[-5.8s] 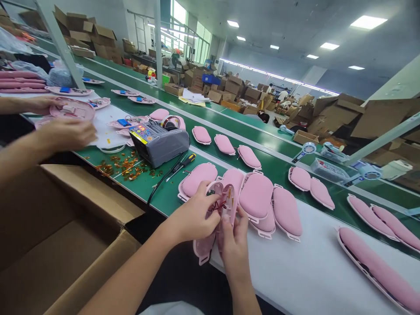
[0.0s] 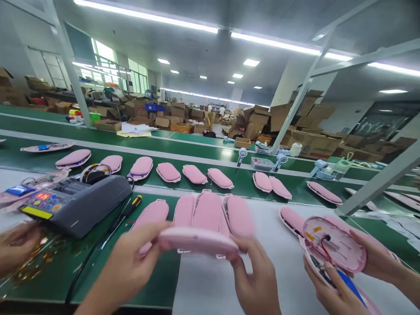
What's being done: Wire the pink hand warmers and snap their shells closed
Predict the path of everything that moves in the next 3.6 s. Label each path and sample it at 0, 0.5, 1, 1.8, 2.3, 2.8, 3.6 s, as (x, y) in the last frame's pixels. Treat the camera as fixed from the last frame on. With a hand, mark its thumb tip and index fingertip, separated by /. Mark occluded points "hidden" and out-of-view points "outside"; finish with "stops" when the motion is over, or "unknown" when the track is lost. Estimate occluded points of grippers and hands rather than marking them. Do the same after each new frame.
pink hand warmer: (198, 241) (235, 188) (246, 173) stops
pink hand warmer base with battery: (194, 177) (196, 173) (202, 163) (193, 174) (209, 174) (216, 177) (210, 174)
pink padded hand warmer cover: (194, 173) (196, 170) (200, 159) (190, 169) (205, 170) (190, 171) (182, 164)
left hand: (172, 232)/(180, 222) (204, 152)/(203, 150) (201, 154)/(202, 155) (200, 170)/(183, 157) (223, 175)/(208, 165) (193, 161)/(199, 164) (184, 154)/(192, 155)

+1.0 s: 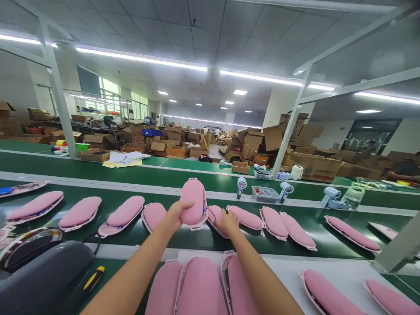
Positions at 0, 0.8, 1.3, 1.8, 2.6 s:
pink hand warmer base with battery: (195, 206) (178, 236) (202, 232) (212, 232) (204, 227)
pink padded hand warmer cover: (192, 200) (175, 228) (196, 225) (176, 229) (167, 216)
left hand: (192, 198)/(194, 198) (183, 252)/(161, 220) (220, 250)/(200, 224) (176, 225)/(185, 226) (165, 211)/(178, 207)
right hand: (214, 215)/(218, 210) (204, 265)/(198, 252) (219, 272)/(218, 248) (221, 254)/(219, 240) (216, 251)/(219, 232)

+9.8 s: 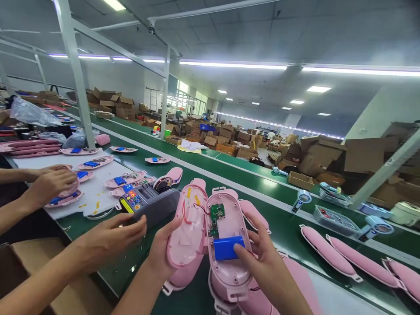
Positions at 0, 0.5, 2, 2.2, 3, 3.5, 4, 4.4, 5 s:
pink hand warmer base with battery: (227, 243) (250, 295) outside outside (265, 312) outside outside outside outside
pink padded hand warmer cover: (187, 226) (213, 257) (238, 281) (238, 277) (249, 275) (249, 279) (235, 264) (238, 270) (238, 270)
left hand: (185, 219)/(198, 212) (219, 252)/(225, 231) (260, 282)/(252, 261) (263, 278)/(252, 258) (266, 286)/(262, 257) (267, 271)/(268, 263) (228, 274)/(224, 249) outside outside
right hand: (236, 240)/(244, 215) (268, 304)/(273, 280) outside outside (258, 281)/(250, 279) (277, 284)/(265, 274) (290, 310)/(285, 312) outside outside

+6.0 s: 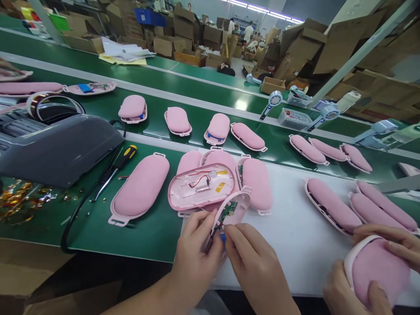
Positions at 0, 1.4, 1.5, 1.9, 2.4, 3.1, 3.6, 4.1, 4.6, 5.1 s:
pink hand warmer base with battery: (226, 223) (189, 233) (177, 235) (158, 242) (143, 264) (137, 261) (118, 298) (139, 292) (14, 287) (55, 233)
pink padded hand warmer cover: (201, 186) (201, 186) (201, 186) (188, 195) (196, 223) (186, 235) (187, 256) (181, 282) (103, 240) (113, 207)
right hand: (228, 238)/(220, 243) (222, 226)/(220, 211) (217, 233)/(210, 225) (200, 187)/(206, 186) (206, 248)/(214, 228) (203, 244)/(197, 245) (198, 264)/(192, 270) (185, 273)/(176, 279) (65, 204)/(75, 182) (96, 251)/(91, 194)

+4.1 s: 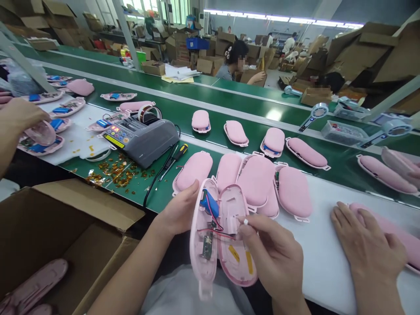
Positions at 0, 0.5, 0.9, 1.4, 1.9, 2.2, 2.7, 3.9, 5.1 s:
pink hand warmer base with battery: (205, 236) (178, 195) (182, 179) (184, 206) (199, 215) (196, 214) (193, 214) (188, 209) (194, 208)
pink padded hand warmer cover: (236, 236) (194, 193) (195, 176) (229, 197) (238, 210) (235, 209) (233, 207) (239, 216) (234, 210)
right hand: (243, 227)/(238, 228) (190, 163)/(188, 154) (187, 199)/(192, 163) (236, 183)/(229, 171) (369, 231)/(359, 204) (379, 225)/(359, 201) (324, 210)/(306, 191) (229, 201)/(217, 203) (232, 209)/(224, 210)

